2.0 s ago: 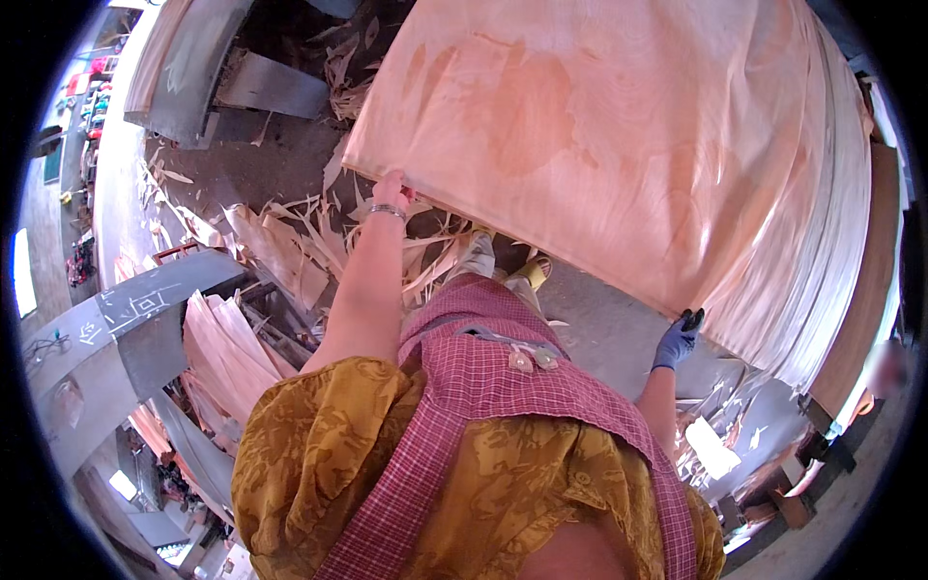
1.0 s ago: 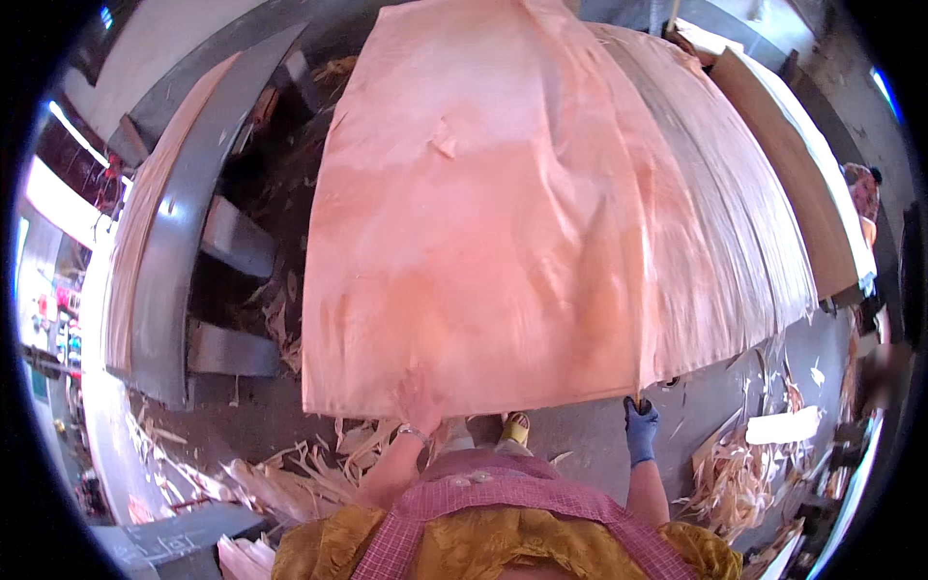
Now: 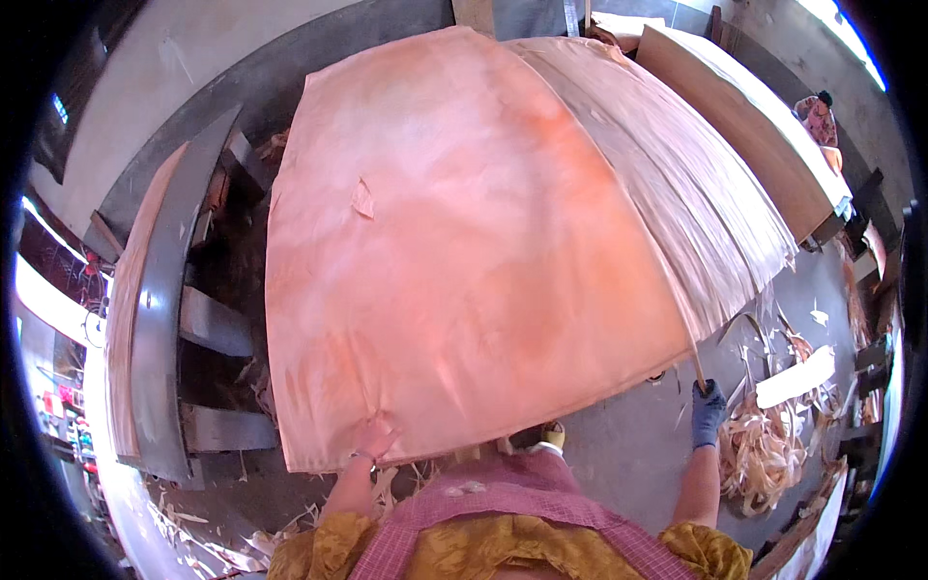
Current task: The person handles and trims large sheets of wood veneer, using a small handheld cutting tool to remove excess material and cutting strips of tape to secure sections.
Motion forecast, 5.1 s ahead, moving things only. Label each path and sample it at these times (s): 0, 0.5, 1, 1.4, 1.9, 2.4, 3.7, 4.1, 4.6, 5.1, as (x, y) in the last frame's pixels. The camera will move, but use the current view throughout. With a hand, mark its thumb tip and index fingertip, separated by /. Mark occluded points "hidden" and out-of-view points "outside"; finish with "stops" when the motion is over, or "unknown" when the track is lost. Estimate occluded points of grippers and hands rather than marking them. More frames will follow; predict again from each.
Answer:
large smooth veneer sheet: (450, 239) (431, 216) (431, 216) (431, 216) (431, 216) (431, 216) (431, 216) (431, 216) (431, 216) (341, 90)
long thin bamboo stick: (635, 217) (710, 235) (591, 136) (514, 134) (353, 205) hidden (134, 284) hidden hidden hidden
small handheld cutting knife: hidden hidden hidden (595, 314) (448, 374) hidden hidden hidden hidden hidden
left hand: (403, 432)/(382, 411) (427, 425)/(399, 399) (445, 461)/(411, 443) (428, 500)/(397, 490) (366, 539)/(341, 533) (266, 493)/(263, 487) (161, 318)/(156, 314) (181, 238)/(178, 235) (254, 126)/(257, 125) (304, 92)/(307, 99)
right hand: (698, 383)/(704, 390) (738, 327)/(743, 330) (635, 253)/(640, 264) (570, 264)/(575, 275) (419, 317)/(421, 328) (274, 371)/(279, 384) (274, 202)/(289, 188) (286, 200)/(300, 192) (291, 126)/(303, 118) (304, 119)/(309, 119)

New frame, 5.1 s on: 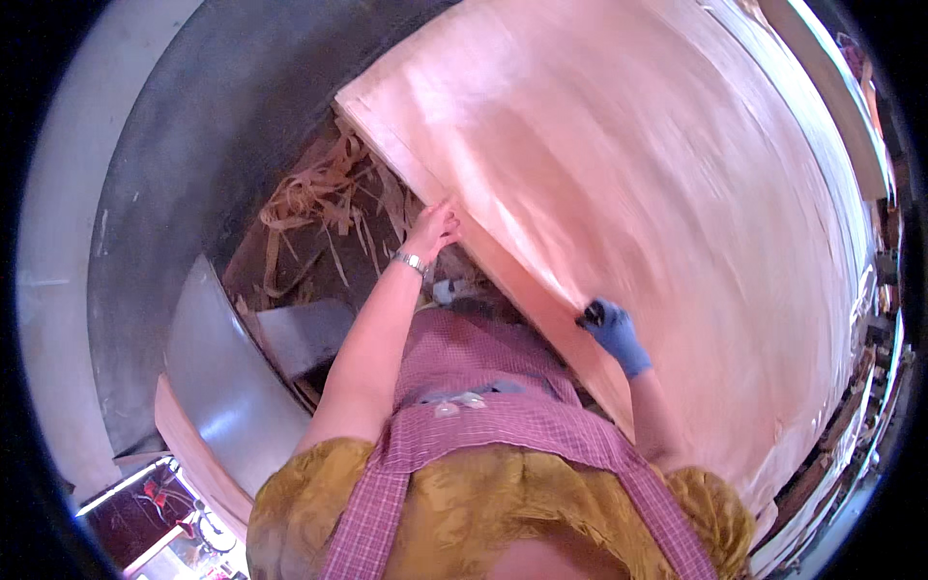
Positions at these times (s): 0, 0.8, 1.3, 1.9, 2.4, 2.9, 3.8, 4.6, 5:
large smooth veneer sheet: (645, 217) (591, 72) (612, 105) (641, 140) (643, 137) (635, 146) (685, 549) stops
left hand: (451, 197)/(452, 205) (397, 20)/(400, 21) (371, 84)/(374, 87) (384, 113)/(379, 123) (382, 116)/(379, 126) (378, 115)/(378, 126) (480, 185)/(512, 168) (659, 328)/(669, 323) (678, 518)/(684, 519)
right hand: (581, 318)/(592, 311) (566, 298)/(535, 291) (538, 279)/(541, 284) (524, 301)/(528, 313) (521, 297)/(528, 307) (521, 299)/(522, 301) (451, 323)/(453, 332) (512, 561)/(502, 573) outside

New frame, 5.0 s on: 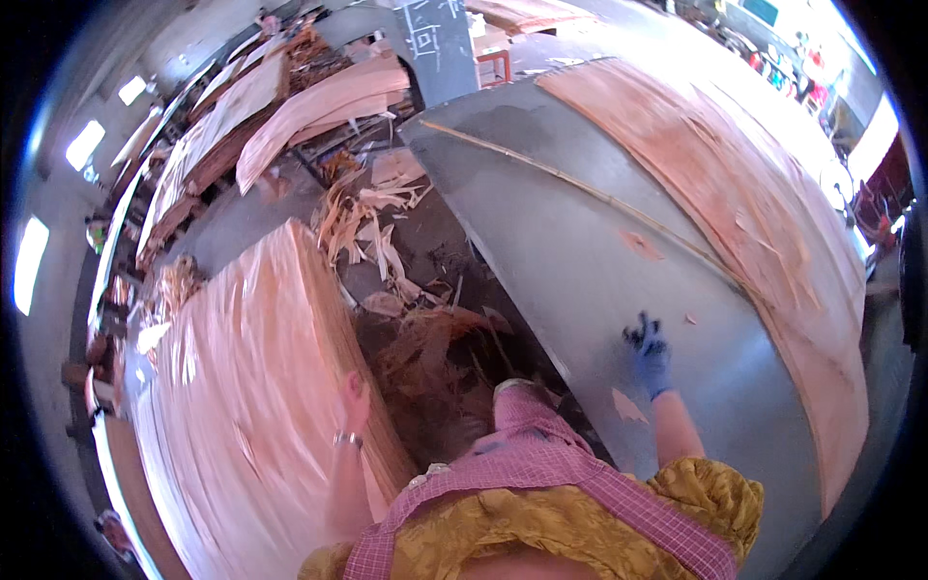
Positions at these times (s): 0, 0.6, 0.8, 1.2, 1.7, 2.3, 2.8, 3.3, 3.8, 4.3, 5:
long thin bamboo stick: (616, 203) (616, 203) (616, 203) (616, 203) (564, 213) (592, 146) (663, 133) (691, 150) (701, 148) (623, 113) (740, 144)
large torn veneer sheet: (747, 232) (747, 232) (747, 232) (747, 232) (747, 232) (747, 232) (747, 232) (658, 85) (665, 26) (672, 20) (687, 67)
small veneer scrap: (641, 245) (529, 165) (507, 132) (452, 215) hidden hidden hidden hidden hidden hidden hidden
small handheld cutting knife: hidden hidden hidden hidden hidden hidden (575, 92) (595, 84) (651, 25) (672, 23) (631, 59)
left hand: (368, 388)/(358, 375) (409, 193)/(413, 191) (411, 163)/(416, 160) (427, 125)/(436, 119) (433, 119)/(440, 118) (486, 69)/(482, 74) (554, 52)/(553, 53) (601, 57)/(598, 57) (620, 63)/(618, 66) (606, 57)/(620, 69) (599, 61)/(614, 77)
right hand: (633, 336)/(648, 316) (536, 169)/(541, 168) (511, 135)/(516, 135) (471, 206)/(484, 208) (466, 125)/(469, 134) (498, 80)/(506, 85) (575, 85)/(574, 104) (594, 79)/(595, 90) (650, 24)/(652, 31) (669, 21)/(673, 27) (632, 58)/(632, 60)

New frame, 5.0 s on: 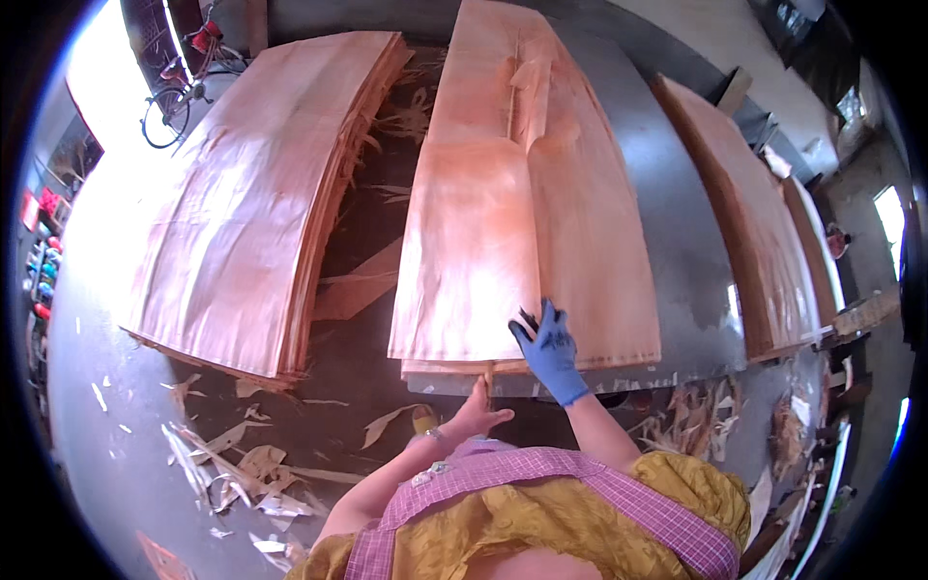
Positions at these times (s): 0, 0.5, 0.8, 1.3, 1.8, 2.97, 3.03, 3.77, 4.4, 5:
long thin bamboo stick: (512, 123) (517, 123) (521, 126) (521, 152) (507, 167) (456, 157) (454, 156) (459, 422) hidden hidden
large torn veneer sheet: (478, 196) (488, 180) (501, 176) (489, 190) (492, 169) (458, 160) (456, 160) (457, 170) (466, 116) (477, 87)
left hand: (510, 412)/(488, 377) (476, 364)/(478, 351) (495, 263)/(500, 255) (533, 139)/(556, 128) (542, 120)/(543, 123) (457, 109)/(457, 110) (455, 110)/(455, 111) (452, 123)/(458, 124) (508, 62)/(507, 53) (504, 40)/(496, 40)
right hand: (516, 325)/(547, 304) (500, 396)/(518, 394) (489, 404)/(507, 400) (481, 416)/(494, 413) (476, 444)/(486, 444) (443, 444)/(441, 449) (442, 443)/(444, 446) (453, 458)/(466, 461) (448, 435)/(461, 457) (485, 307)/(502, 330)

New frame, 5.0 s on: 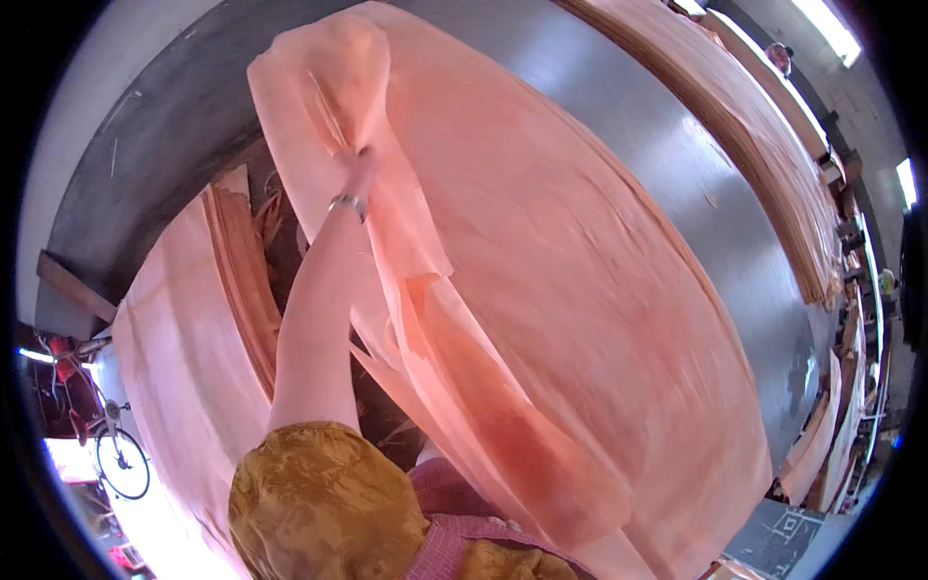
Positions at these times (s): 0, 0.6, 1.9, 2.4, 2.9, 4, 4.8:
long thin bamboo stick: hidden hidden outside outside outside hidden (783, 402)
large torn veneer sheet: (420, 312) (408, 342) (615, 564) outside outside (759, 523) (734, 444)
small handheld cutting knife: hidden hidden hidden hidden outside (828, 469) hidden
left hand: (371, 148)/(354, 155) (303, 232)/(306, 238) (602, 562)/(612, 546) (623, 560)/(609, 547) outside (671, 577)/(675, 564) (677, 559)/(675, 557)
right hand: outside outside outside outside outside (823, 472)/(821, 472) (783, 411)/(779, 408)

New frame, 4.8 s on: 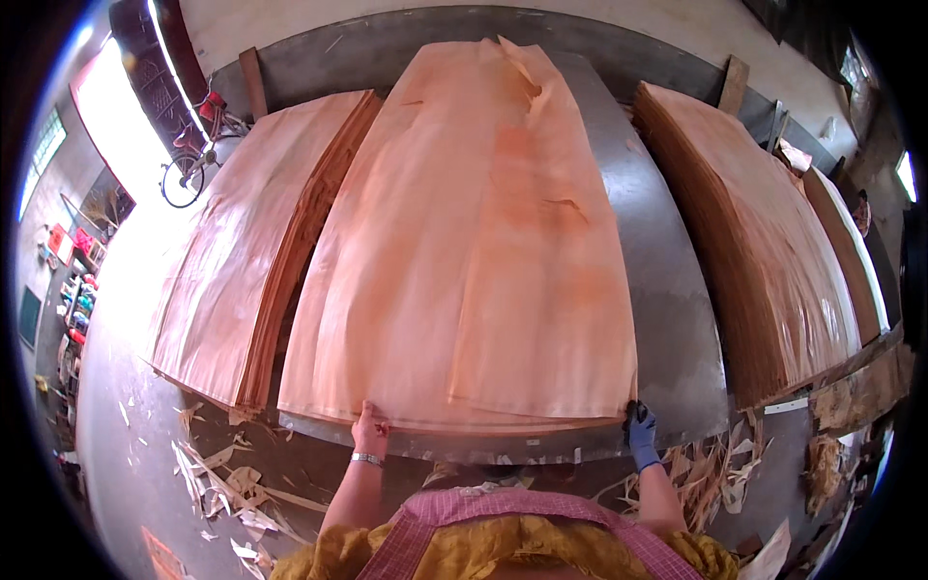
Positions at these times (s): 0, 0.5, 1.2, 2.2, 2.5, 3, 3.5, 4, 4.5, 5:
long thin bamboo stick: (635, 394) (633, 408) (666, 399) (675, 250) (657, 246) (640, 244) (651, 244) (604, 252) (597, 260) (524, 239)
large torn veneer sheet: (478, 232) (503, 228) (517, 234) (546, 255) (550, 253) (552, 239) (547, 243) (525, 274) (520, 278) (533, 289)
left hand: (367, 399)/(371, 405) (371, 384)/(378, 393) (369, 380)/(377, 393) (372, 380)/(380, 391) (374, 376)/(376, 381) (367, 351)/(371, 361) (334, 343)/(339, 352) (331, 394)/(336, 402) (327, 394)/(331, 403) (310, 418)/(316, 423)
right hand: (629, 405)/(629, 405) (625, 419)/(636, 419) (660, 406)/(660, 418) (695, 415)/(702, 419) (646, 389)/(672, 382) (640, 385)/(646, 395) (650, 379)/(676, 370) (582, 431)/(601, 428) (583, 433)/(597, 435) (516, 426)/(531, 419)

